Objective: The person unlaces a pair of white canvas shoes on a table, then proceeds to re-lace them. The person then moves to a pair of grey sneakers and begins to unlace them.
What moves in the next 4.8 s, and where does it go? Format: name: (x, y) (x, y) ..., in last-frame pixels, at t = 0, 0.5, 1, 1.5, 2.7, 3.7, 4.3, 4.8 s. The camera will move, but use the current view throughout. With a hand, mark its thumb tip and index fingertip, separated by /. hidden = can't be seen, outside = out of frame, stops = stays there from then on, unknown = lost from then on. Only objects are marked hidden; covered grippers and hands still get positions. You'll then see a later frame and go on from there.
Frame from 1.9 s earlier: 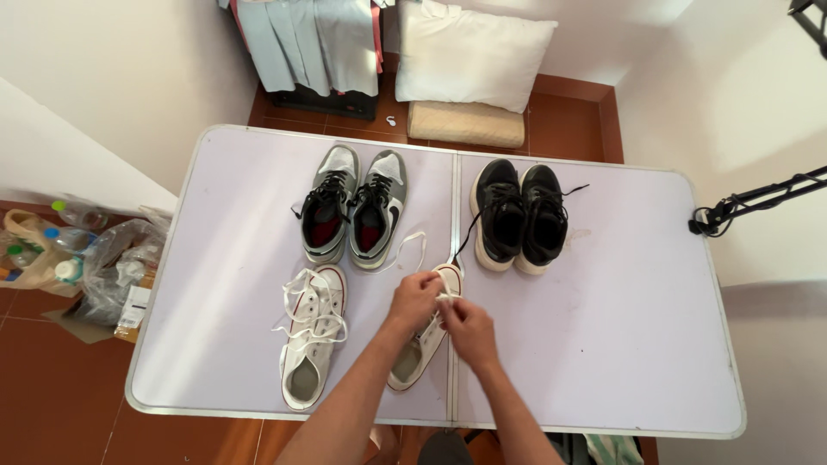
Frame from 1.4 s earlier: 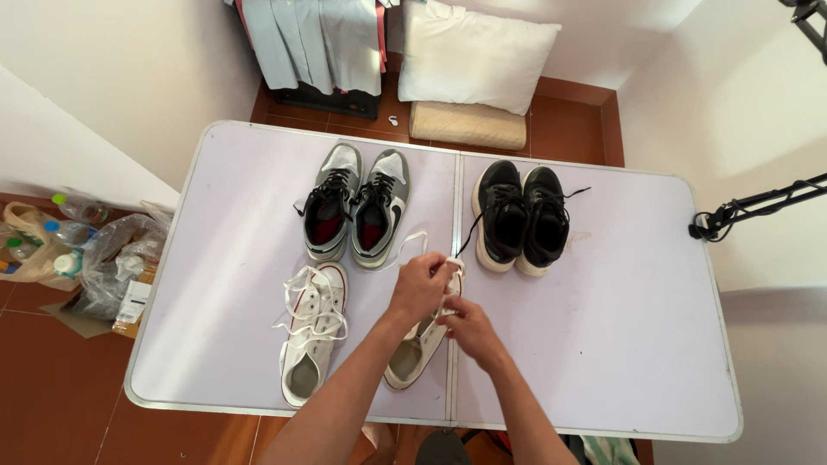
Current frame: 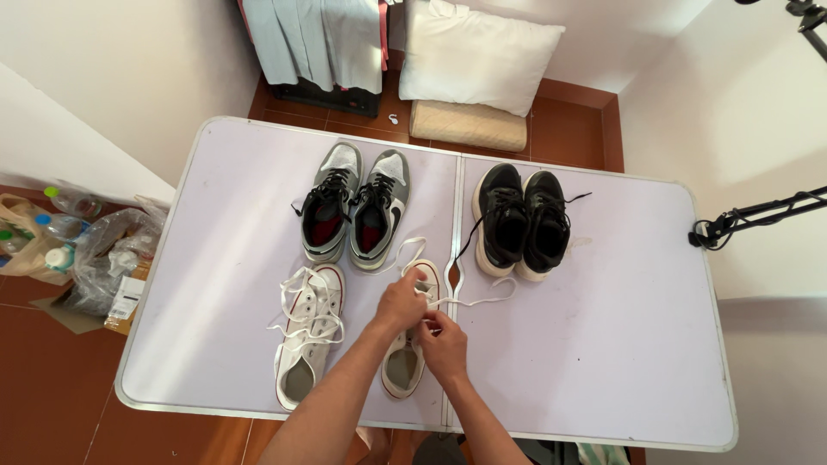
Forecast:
white canvas shoe: (411, 331) (411, 329) (408, 333) (410, 329) (413, 342) (418, 347) (429, 350) (434, 338)
left hand: (417, 293)/(421, 274) (405, 296)/(410, 288) (420, 263)/(412, 275) (402, 261)/(398, 272) (401, 338)/(394, 326) (431, 310)/(438, 307) (456, 277)/(464, 283) (430, 317)/(426, 299)
right hand: (419, 320)/(420, 315) (415, 300)/(416, 307) (410, 297)/(412, 298) (433, 278)/(427, 273) (431, 304)/(434, 300) (447, 311)/(447, 307) (445, 331)/(440, 315) (472, 259)/(459, 265)

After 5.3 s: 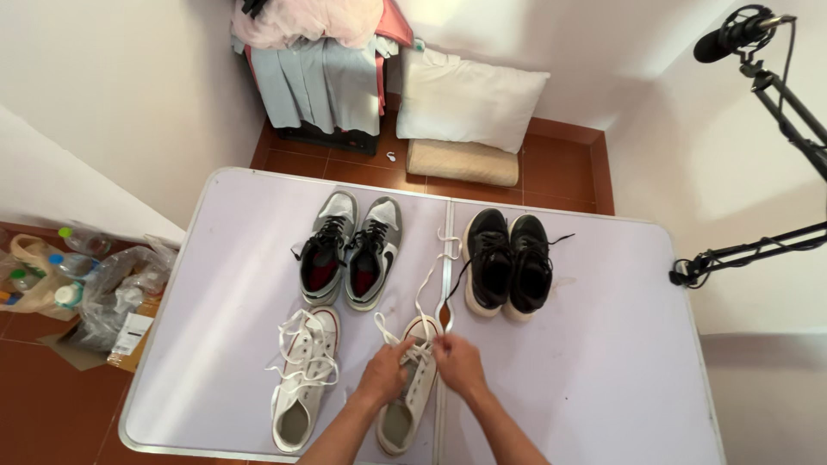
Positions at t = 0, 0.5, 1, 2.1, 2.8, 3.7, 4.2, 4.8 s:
left hand: (402, 367)/(411, 340) (402, 367)/(402, 343) (404, 351)/(400, 349) (390, 328)/(392, 323) (402, 291)/(404, 293) (360, 351)/(357, 340) (412, 365)/(415, 349) (412, 309)/(419, 317)
right hand: (433, 342)/(437, 332) (415, 370)/(414, 357) (412, 373)/(405, 354) (405, 352)/(408, 354) (403, 338)/(407, 348) (413, 351)/(421, 347) (424, 337)/(425, 333) (418, 342)/(423, 345)

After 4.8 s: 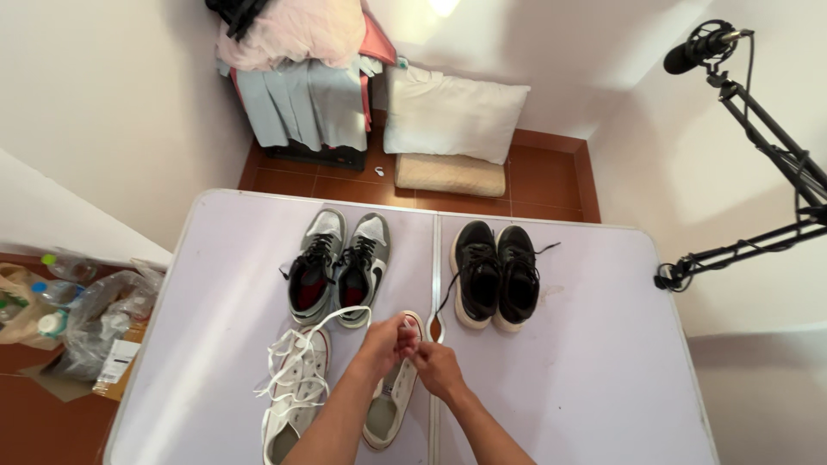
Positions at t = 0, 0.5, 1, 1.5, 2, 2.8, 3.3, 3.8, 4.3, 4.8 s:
left hand: (403, 320)/(410, 327) (414, 312)/(414, 324) (394, 331)/(400, 317) (383, 337)/(382, 321) (402, 340)/(422, 329) (393, 331)/(392, 332) (400, 336)/(406, 329) (411, 279)/(411, 278) (367, 293)/(366, 303) (377, 360)/(378, 345)
right hand: (409, 353)/(415, 355) (431, 321)/(427, 313) (419, 309)/(421, 318) (470, 417)/(472, 419) (449, 317)/(451, 308) (412, 336)/(414, 334) (419, 316)/(414, 323) (408, 324)/(406, 333) (417, 330)/(414, 335) (412, 340)/(422, 341)

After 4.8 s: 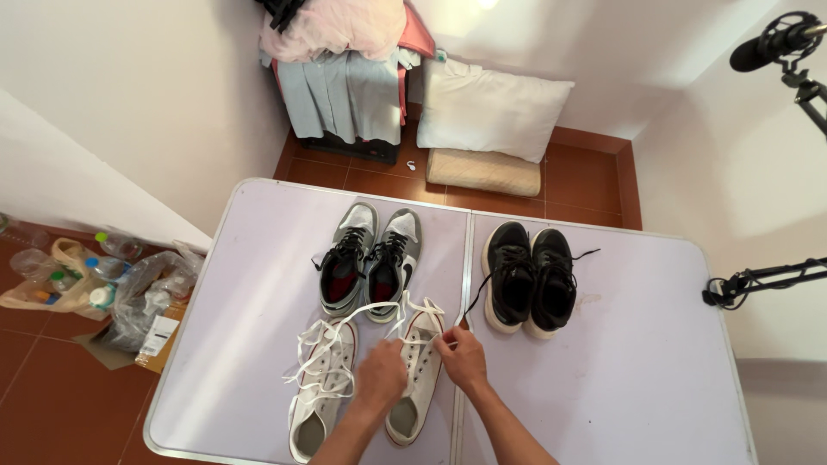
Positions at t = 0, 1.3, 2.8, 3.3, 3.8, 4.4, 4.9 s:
white canvas shoe: (415, 378) (411, 382) (397, 384) (326, 384) (283, 360) (284, 368) (284, 368)
white canvas shoe: (322, 390) (322, 390) (308, 398) (242, 371) (233, 356) stops
grey sneaker with black laces: (348, 260) (348, 260) (348, 260) (348, 260) (348, 260) (355, 236) (397, 340)
grey sneaker with black laces: (393, 265) (393, 265) (393, 265) (393, 265) (393, 265) (413, 270) (442, 342)
left hand: (398, 357)/(400, 342) outside/(478, 457) (321, 420)/(317, 361) (253, 386)/(243, 345) (244, 369)/(231, 328) (344, 270)/(346, 269) (406, 407)/(403, 398)
right hand: (435, 338)/(444, 340) (466, 380)/(455, 349) (405, 413)/(419, 374) (344, 420)/(349, 376) (290, 395)/(312, 358) (406, 323)/(408, 309) (443, 416)/(439, 392)

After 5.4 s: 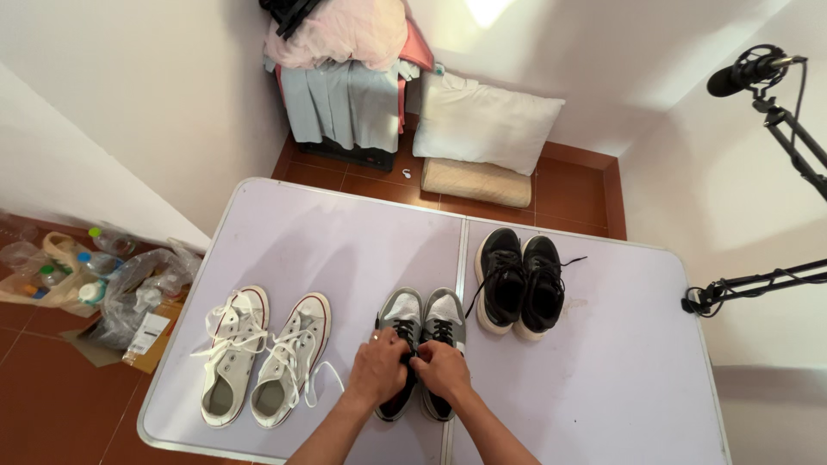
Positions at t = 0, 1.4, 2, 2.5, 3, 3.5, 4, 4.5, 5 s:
left hand: (399, 364)/(403, 354) (401, 324)/(396, 339) (389, 348)/(381, 364) (388, 341)/(392, 340) (393, 366)/(390, 359) (382, 356)/(376, 359) (394, 335)/(387, 323) (398, 369)/(397, 356) (401, 323)/(399, 323)
right hand: (414, 360)/(422, 350) (420, 354)/(420, 345) (430, 308)/(429, 302) (405, 368)/(405, 363) (403, 356)/(403, 358) (422, 342)/(416, 341) (401, 366)/(407, 348) (404, 343)/(397, 356) (414, 369)/(422, 345)

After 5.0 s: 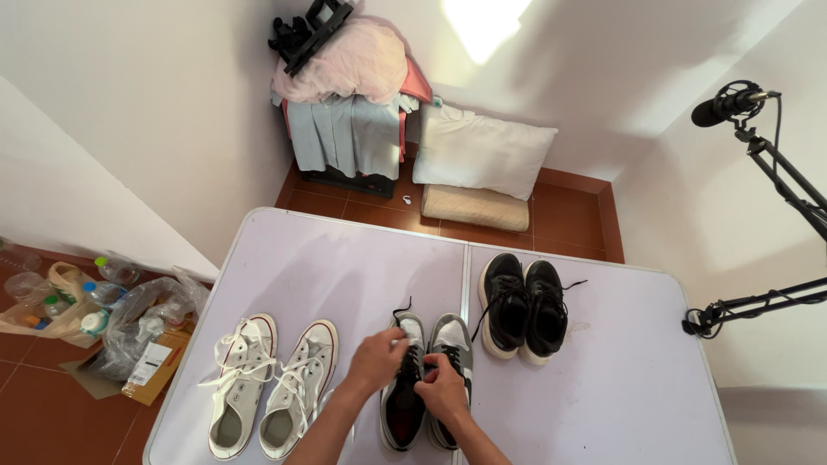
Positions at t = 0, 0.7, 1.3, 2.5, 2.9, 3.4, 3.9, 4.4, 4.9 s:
left hand: (407, 339)/(404, 339) (407, 377)/(405, 369) (427, 438)/(432, 433) (407, 346)/(398, 342) (393, 375)/(398, 368) (388, 316)/(389, 318) (381, 401)/(374, 374) (379, 389)/(391, 374) (386, 404)/(389, 397)
right hand: (419, 385)/(427, 361) (435, 384)/(428, 379) (412, 369)/(411, 364) (412, 381)/(412, 374) (410, 354)/(402, 362) (423, 368)/(420, 359) (409, 380)/(412, 370) (409, 385)/(409, 380) (402, 389)/(408, 389)

